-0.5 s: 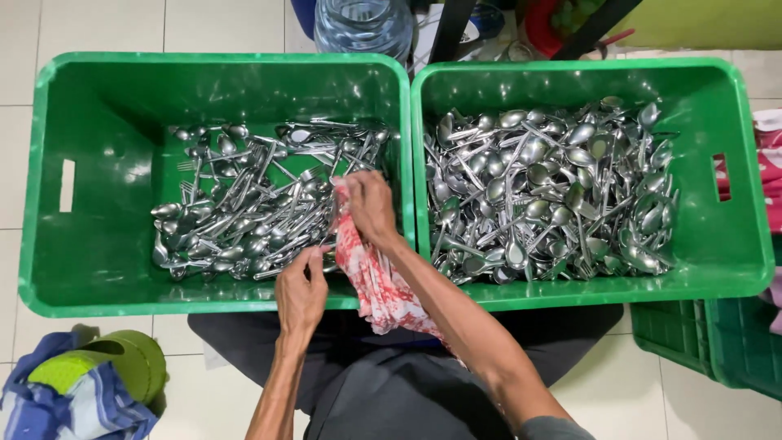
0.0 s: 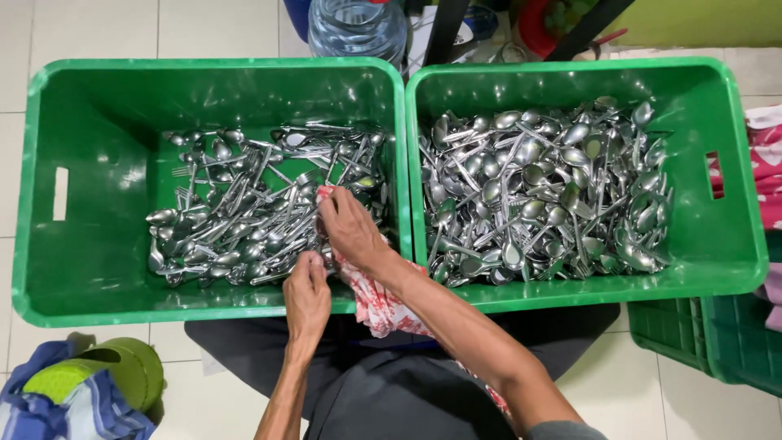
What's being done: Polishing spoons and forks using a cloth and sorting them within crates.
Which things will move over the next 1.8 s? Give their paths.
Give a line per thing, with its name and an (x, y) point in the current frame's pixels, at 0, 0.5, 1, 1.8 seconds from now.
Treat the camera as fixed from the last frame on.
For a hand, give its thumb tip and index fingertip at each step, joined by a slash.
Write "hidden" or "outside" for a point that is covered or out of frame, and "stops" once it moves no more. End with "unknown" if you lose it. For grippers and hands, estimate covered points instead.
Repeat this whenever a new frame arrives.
red and white patterned cloth: (376, 293) (371, 271) (367, 287) (387, 293)
metal spoon: (335, 224) (337, 216) (326, 211) hidden
left hand: (317, 260)/(327, 263) (334, 244)/(346, 252) (309, 202)/(317, 189) (308, 195)/(333, 187)
right hand: (323, 207)/(328, 206) (347, 190)/(336, 183) (325, 239)/(327, 245) (324, 215)/(320, 212)

